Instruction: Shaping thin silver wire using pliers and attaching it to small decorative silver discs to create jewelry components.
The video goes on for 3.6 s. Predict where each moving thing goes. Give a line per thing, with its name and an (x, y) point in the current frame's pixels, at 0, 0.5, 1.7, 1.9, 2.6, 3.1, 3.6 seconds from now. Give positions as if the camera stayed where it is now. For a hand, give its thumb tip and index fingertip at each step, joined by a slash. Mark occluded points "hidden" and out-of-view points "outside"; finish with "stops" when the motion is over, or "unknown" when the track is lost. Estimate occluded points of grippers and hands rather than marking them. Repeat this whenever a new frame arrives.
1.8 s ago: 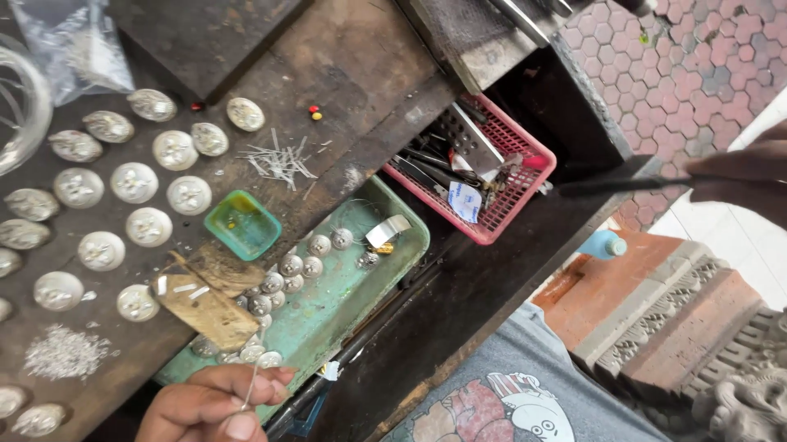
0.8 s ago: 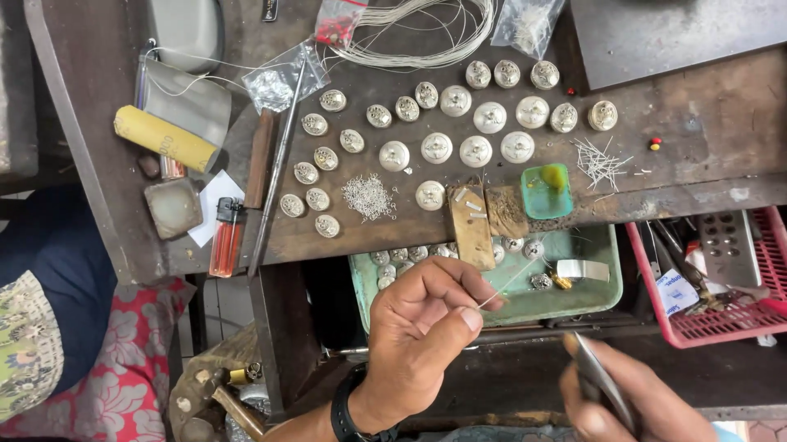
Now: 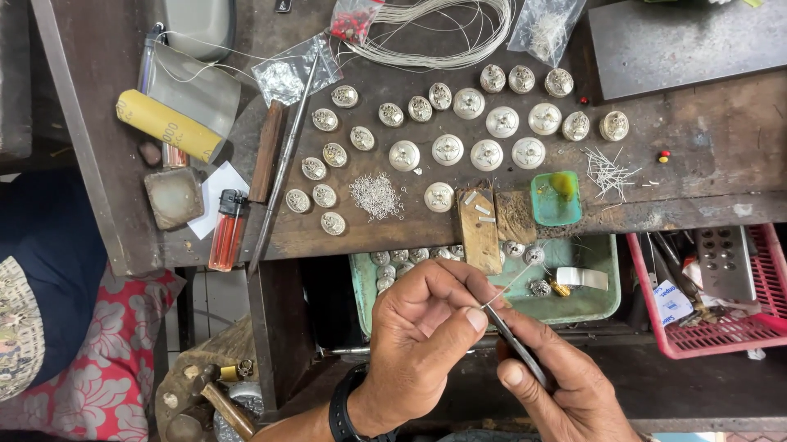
dark metal pliers: (516, 344) (513, 341) (507, 342) (504, 340) (498, 336) (623, 377) (598, 397)
short piece of thin silver wire: (503, 290) (495, 282) (481, 298) (470, 301) (468, 297) (500, 326) (562, 321)
left hand: (478, 313)/(469, 315) (480, 310)/(469, 313) (475, 311)/(464, 318) (470, 309)/(460, 318) (468, 303)/(461, 314) (494, 331)/(486, 331) (533, 357)/(522, 361)
right hand: (506, 371)/(498, 310) (501, 365)/(489, 309) (496, 369)/(488, 316) (494, 369)/(488, 316) (485, 361)/(476, 306) (550, 360)/(588, 332) (609, 395)/(583, 342)

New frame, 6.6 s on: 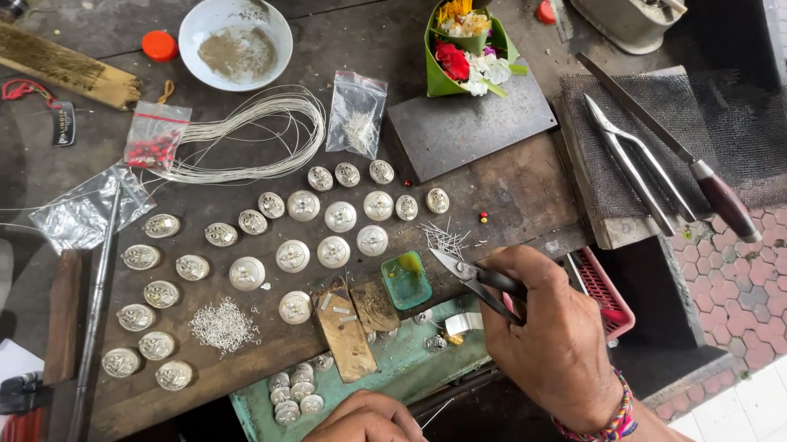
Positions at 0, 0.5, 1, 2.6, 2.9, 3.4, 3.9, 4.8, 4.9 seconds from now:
dark metal pliers: (477, 279) (530, 279) (679, 175) (492, 379) (461, 423) (423, 419) (435, 415) (485, 430) (477, 434)
short piece of thin silver wire: hidden hidden (446, 419) hidden outside outside outside outside outside
right hand: (487, 289)/(507, 253) (507, 277)/(545, 253) (666, 219)/(697, 227) (465, 429)/(512, 411) (419, 430)/(478, 441) outside outside (434, 432)/(454, 405) (430, 435)/(461, 414)

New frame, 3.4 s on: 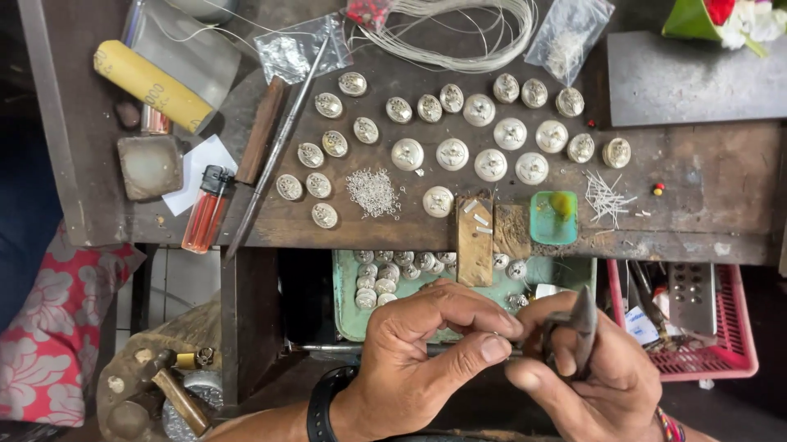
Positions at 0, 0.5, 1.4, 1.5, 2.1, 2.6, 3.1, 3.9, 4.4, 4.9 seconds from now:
dark metal pliers: (578, 329) (603, 328) (607, 374) (602, 373) (522, 367) (525, 374) (524, 378) (511, 357) (511, 351) (509, 349)
short piece of thin silver wire: (512, 350) (511, 347) (509, 343) (502, 341) (449, 326) (458, 329) (461, 333) (489, 343) (490, 338) (487, 336)
left hand: (503, 340)/(508, 331) (482, 334)/(492, 322) (512, 343)/(510, 317) (513, 339)/(512, 319) (477, 336)/(484, 329) (482, 346)/(487, 335) (486, 351)/(487, 345) (473, 341)/(477, 339) (472, 337)/(476, 332) (470, 335)/(476, 333)
right hand: (529, 351)/(558, 361) (528, 350)/(585, 349) (548, 356)/(576, 343) (547, 355)/(585, 352) (552, 375)/(544, 407) (548, 375)/(554, 410) (548, 378)/(561, 413) (511, 377)/(530, 384) (506, 370)/(522, 368) (504, 369)/(524, 364)

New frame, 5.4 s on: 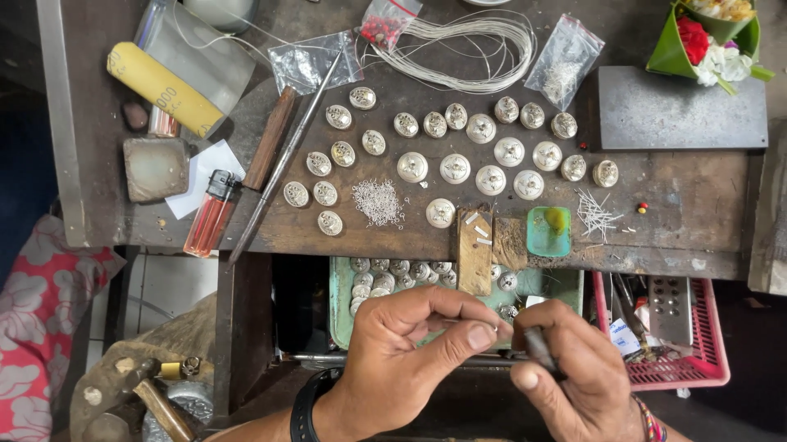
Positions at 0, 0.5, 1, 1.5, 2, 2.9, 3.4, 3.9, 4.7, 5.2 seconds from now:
dark metal pliers: (539, 350) (574, 365) (593, 357) (583, 384) (614, 340) (578, 318) (590, 369) (583, 370) (612, 324) (614, 324)
short piece of thin silver wire: (498, 328) (527, 371) (519, 352) (510, 338) (524, 349) (509, 344) (507, 346) (509, 342) (526, 337) (533, 341)
left hand: (493, 332)/(496, 328) (522, 367)/(533, 360) (514, 347)/(517, 343) (499, 336)/(508, 332) (513, 346)/(517, 338) (493, 337)/(492, 349) (493, 343)/(492, 353) (497, 347)/(495, 354) (515, 337)/(520, 328) (526, 339)/(533, 332)
right hand: (518, 372)/(536, 367) (509, 384)/(558, 410) (532, 354)/(543, 367) (534, 360)/(581, 375) (547, 358)/(596, 385) (530, 353)/(572, 370) (522, 361)/(573, 380) (530, 356)/(590, 359) (540, 344)/(592, 367) (548, 347)/(598, 366)

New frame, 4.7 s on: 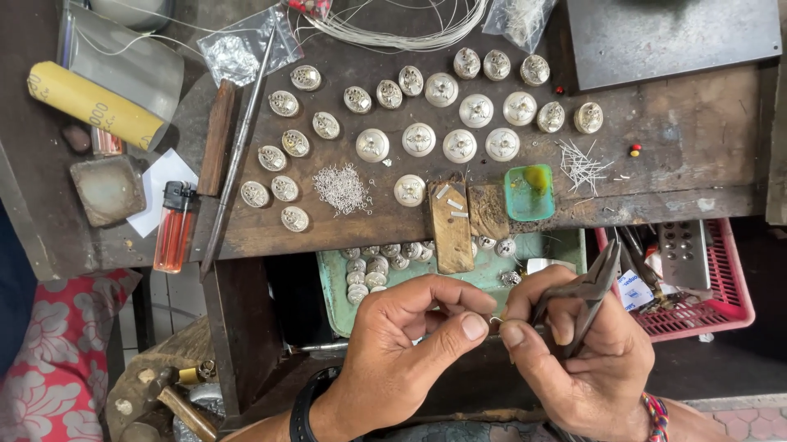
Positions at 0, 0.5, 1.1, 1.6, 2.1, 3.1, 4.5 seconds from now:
dark metal pliers: (588, 295) (591, 294) (598, 306) (598, 307) (601, 312) (585, 326) (591, 311)
left hand: (480, 322)/(489, 310) (494, 322)/(503, 312) (497, 322)/(502, 317) (497, 323)/(502, 318) (496, 324)/(501, 319) (476, 320)/(481, 326) (485, 322)/(484, 324)
right hand: (512, 325)/(569, 344) (520, 327)/(575, 342) (520, 329)/(573, 346) (520, 333)/(577, 348) (519, 333)/(578, 349) (504, 335)/(566, 358) (534, 322)/(588, 336)

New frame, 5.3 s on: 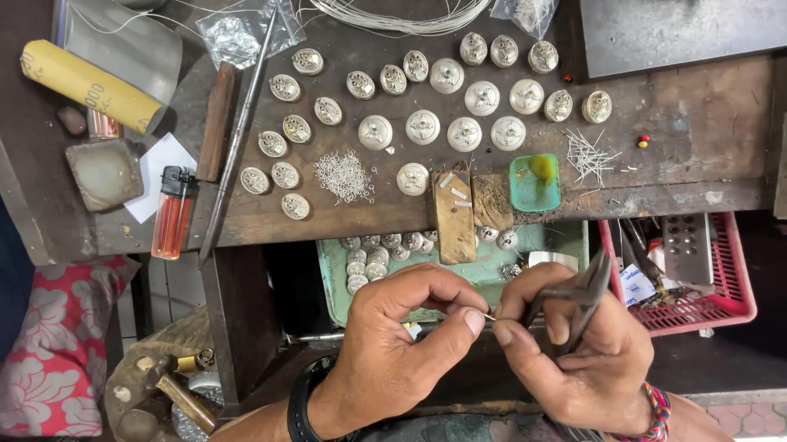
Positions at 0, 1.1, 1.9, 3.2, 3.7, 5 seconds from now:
dark metal pliers: (583, 298) (559, 355) (516, 318) (492, 327) stops
short piece of thin silver wire: (491, 317) (492, 315) (463, 302) (465, 316) stops
left hand: (476, 312)/(479, 313) (483, 316)/(487, 314) (450, 307)/(466, 295) (445, 315)/(457, 310) (439, 320)/(436, 316) (436, 321)/(437, 320)
right hand: (506, 327)/(568, 340) (496, 329)/(543, 342) (533, 348)/(501, 360) (502, 353)/(515, 376) (496, 357)/(485, 376) (497, 355)/(505, 382)

